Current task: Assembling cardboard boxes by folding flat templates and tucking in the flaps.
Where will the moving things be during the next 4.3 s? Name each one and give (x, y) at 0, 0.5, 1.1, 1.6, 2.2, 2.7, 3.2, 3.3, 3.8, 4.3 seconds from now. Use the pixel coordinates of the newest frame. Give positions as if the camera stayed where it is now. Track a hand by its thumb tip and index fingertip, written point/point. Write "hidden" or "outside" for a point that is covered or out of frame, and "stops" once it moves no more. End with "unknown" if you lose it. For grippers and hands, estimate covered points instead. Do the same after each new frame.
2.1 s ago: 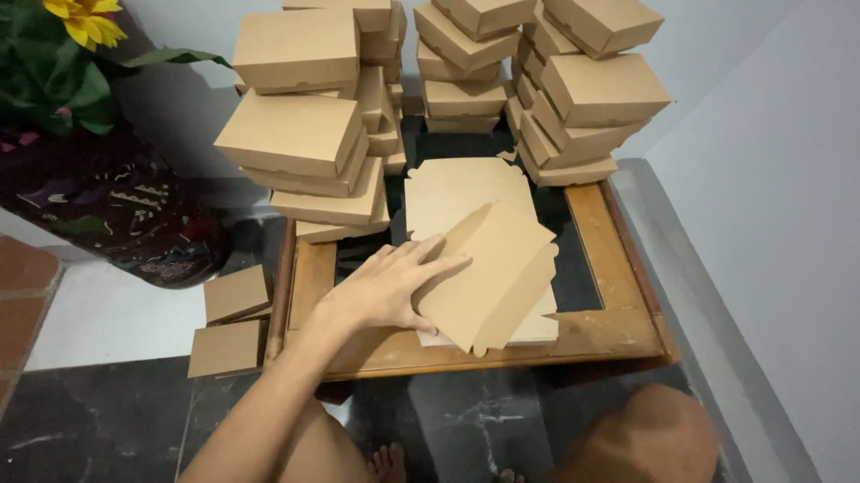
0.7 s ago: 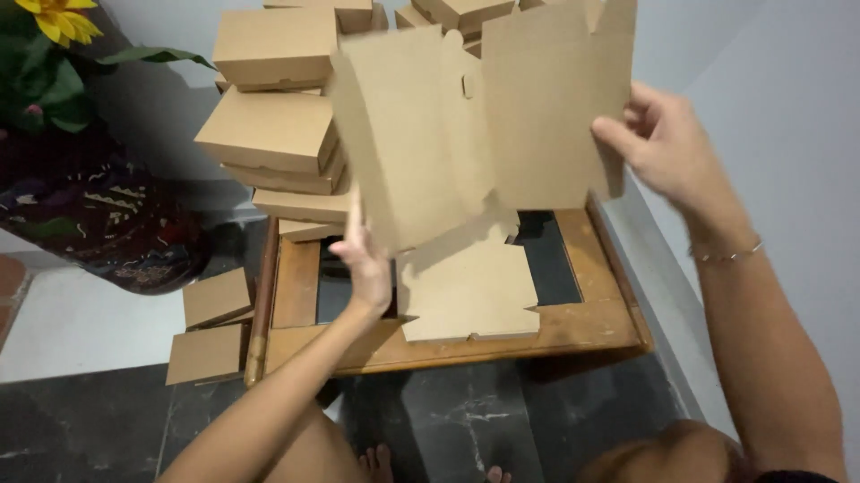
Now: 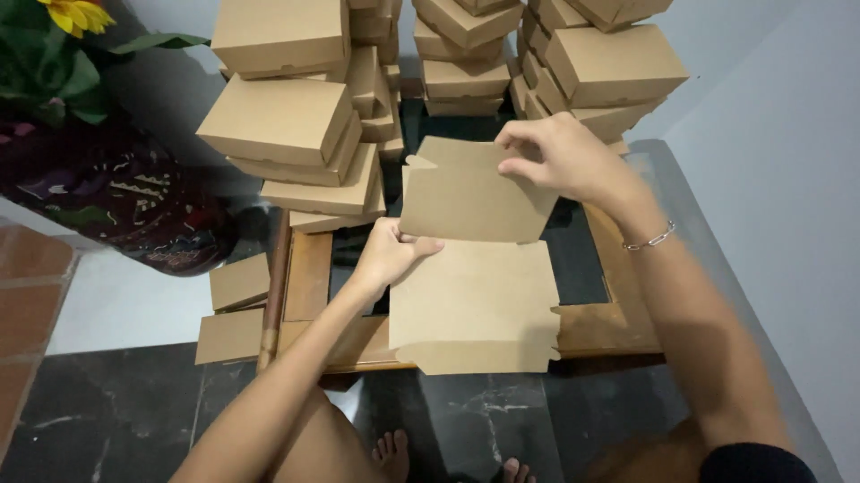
flat brown cardboard box template: (476, 248) (481, 248) (486, 257) (489, 225) (480, 261) (484, 261) stops
left hand: (436, 246)/(434, 232) (449, 206)/(422, 136) (442, 187)/(444, 178) (454, 188)/(447, 189) (446, 192)/(455, 185) (453, 197)/(460, 188) (460, 198)/(461, 192) (456, 195)/(460, 194) (467, 218)/(458, 204) (485, 247)/(458, 204)
right hand: (497, 171)/(503, 157) (497, 178)/(488, 168) (492, 184)/(486, 165) (477, 194)/(485, 195) (488, 237)/(487, 232) (486, 197)/(485, 193) (491, 195)/(486, 195) (493, 200)/(487, 196) (497, 219)/(483, 200) (506, 215)/(506, 199)

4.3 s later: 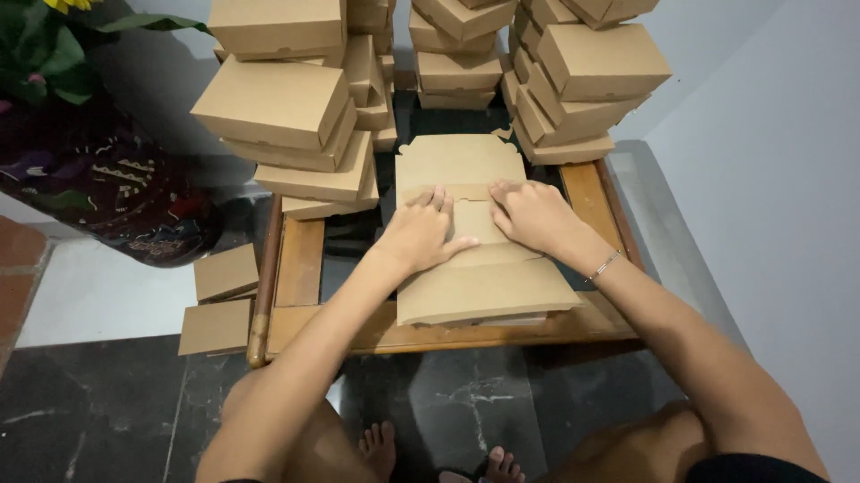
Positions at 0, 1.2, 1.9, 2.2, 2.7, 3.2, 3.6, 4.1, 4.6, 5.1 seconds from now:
flat brown cardboard box template: (478, 252) (480, 262) (478, 270) (477, 268) (477, 268) (478, 268) (480, 266) (471, 263) (472, 269) (474, 259)
left hand: (475, 238)/(447, 197) (504, 278)/(498, 232) (500, 277)/(499, 224) (499, 278)/(499, 223) (508, 305)/(510, 249) (508, 299)/(507, 252) (510, 299)/(514, 244) (482, 258)/(453, 198) (479, 270)/(469, 228) (491, 368)/(519, 303)
right hand: (495, 208)/(494, 193) (428, 198)/(424, 200) (490, 195)/(495, 202) (500, 194)/(503, 199) (443, 200)/(435, 197) (425, 214)/(416, 182) (480, 214)/(484, 177) (464, 222)/(482, 182) (427, 209)/(422, 190) (430, 225)/(419, 180)

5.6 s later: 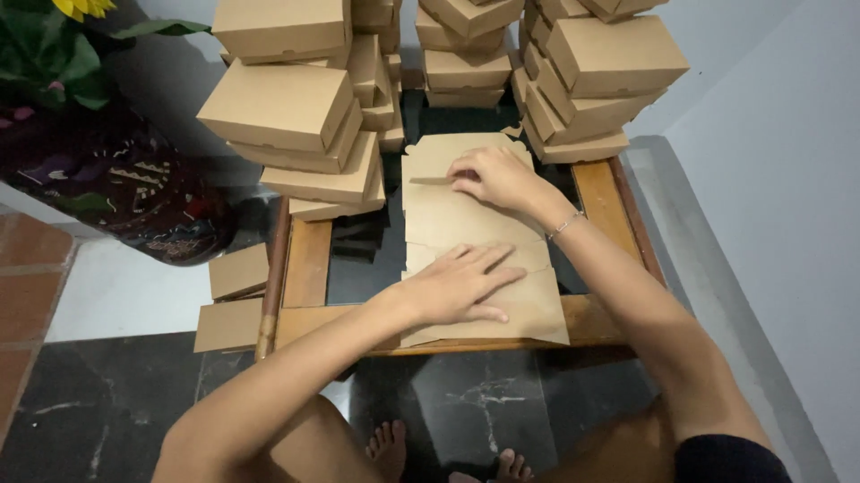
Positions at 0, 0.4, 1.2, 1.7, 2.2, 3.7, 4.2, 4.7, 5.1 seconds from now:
flat brown cardboard box template: (480, 255) (486, 256) (483, 247) (494, 269) (499, 240) (510, 234) (509, 232) (512, 225) (520, 228)
left hand: (505, 317)/(519, 273) (512, 305)/(520, 249) (474, 218)/(476, 159) (443, 179)/(438, 182) (394, 198)/(391, 189) (419, 276)/(412, 274) (419, 275)/(411, 276) (416, 268)/(416, 270) (424, 256)/(416, 262)
right hand: (454, 187)/(450, 180) (448, 207)/(453, 179) (497, 161)/(490, 166) (498, 163)/(492, 149) (521, 146)/(519, 123) (452, 285)/(458, 268) (438, 407)/(436, 400) outside (444, 265)/(442, 262)

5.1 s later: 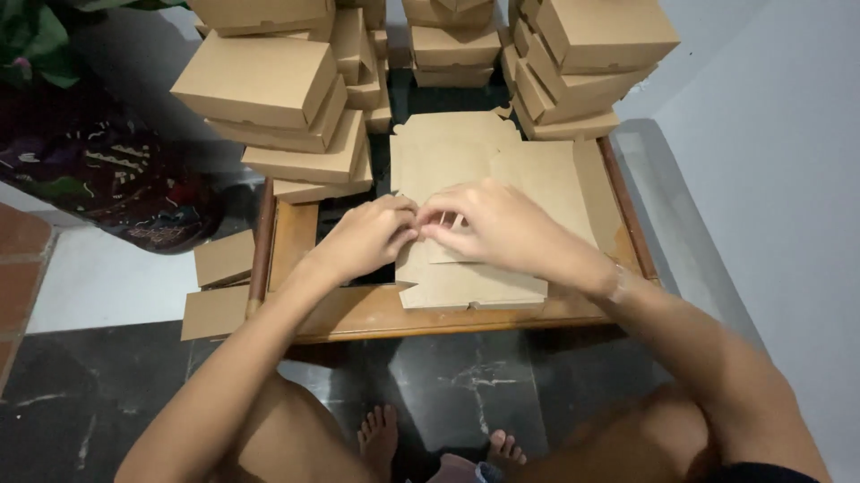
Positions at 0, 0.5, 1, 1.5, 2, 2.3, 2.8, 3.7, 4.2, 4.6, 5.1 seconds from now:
left hand: (413, 236)/(405, 242) (416, 237)/(415, 226) (417, 237)/(418, 222) (414, 230)/(413, 213) (417, 218)/(417, 207) (405, 208)/(412, 207) (403, 200)/(414, 208) (435, 236)/(423, 217) (433, 234)/(429, 232) (447, 278)/(433, 255) (439, 244)/(431, 251)
right hand: (432, 239)/(430, 237) (420, 251)/(434, 237) (432, 252)/(439, 236) (422, 247)/(438, 231) (412, 251)/(437, 228) (432, 250)/(445, 224) (411, 247)/(438, 226) (439, 255)/(452, 234) (469, 263)/(471, 237) (469, 265)/(470, 256) (463, 242)/(468, 250)

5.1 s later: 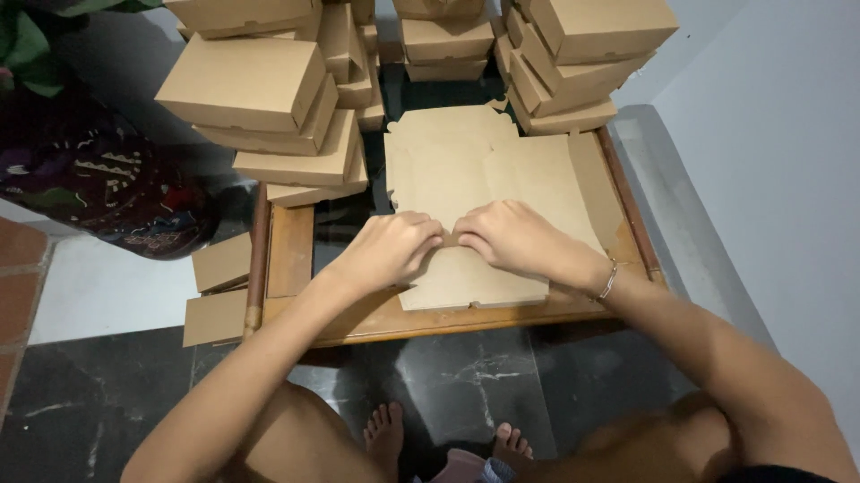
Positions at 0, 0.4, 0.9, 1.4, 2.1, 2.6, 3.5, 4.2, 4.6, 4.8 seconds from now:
flat brown cardboard box template: (503, 197) (501, 194) (502, 193) (503, 193) (501, 194) (498, 199) (497, 193) (498, 194) (485, 198) (485, 198)
left hand: (436, 238)/(429, 246) (434, 233)/(434, 233) (435, 233)/(439, 228) (438, 233)/(456, 229) (423, 219)/(449, 214) (424, 215)/(444, 214) (439, 218)/(446, 214) (432, 201)/(446, 211) (433, 206)/(436, 227) (436, 209)/(435, 225)
right hand: (461, 236)/(467, 244) (459, 234)/(464, 235) (479, 251)/(483, 225) (489, 251)/(495, 222) (458, 251)/(471, 214) (441, 254)/(446, 207) (489, 249)/(491, 179) (457, 248)/(445, 163) (443, 251)/(422, 166) (442, 249)/(419, 166)

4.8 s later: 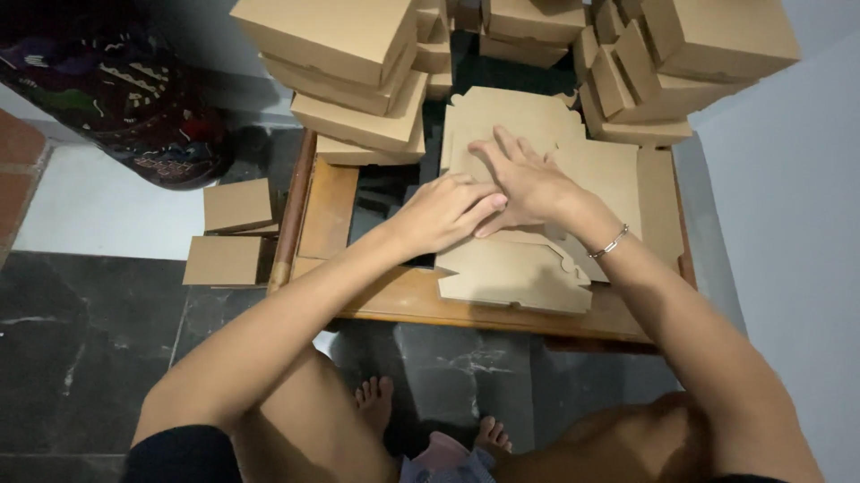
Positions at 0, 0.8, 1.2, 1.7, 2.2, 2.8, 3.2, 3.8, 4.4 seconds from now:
flat brown cardboard box template: (546, 195) (561, 201) (539, 204) (538, 206) (535, 202) stops
left hand: (500, 197)/(488, 212) (489, 237)/(485, 219) (460, 222)/(462, 210) (512, 238)/(510, 239) (509, 249)/(510, 245) (512, 250)/(506, 246) (515, 246)/(524, 237) (512, 247)/(515, 244) (509, 268)/(519, 242)
right hand: (484, 238)/(476, 145) (554, 286)/(560, 200) (544, 285)/(552, 238) (533, 291)/(548, 246) (541, 263)/(538, 252) (537, 254)/(540, 260) (536, 246)/(547, 245) (539, 256)/(556, 237) (533, 256)/(553, 235)

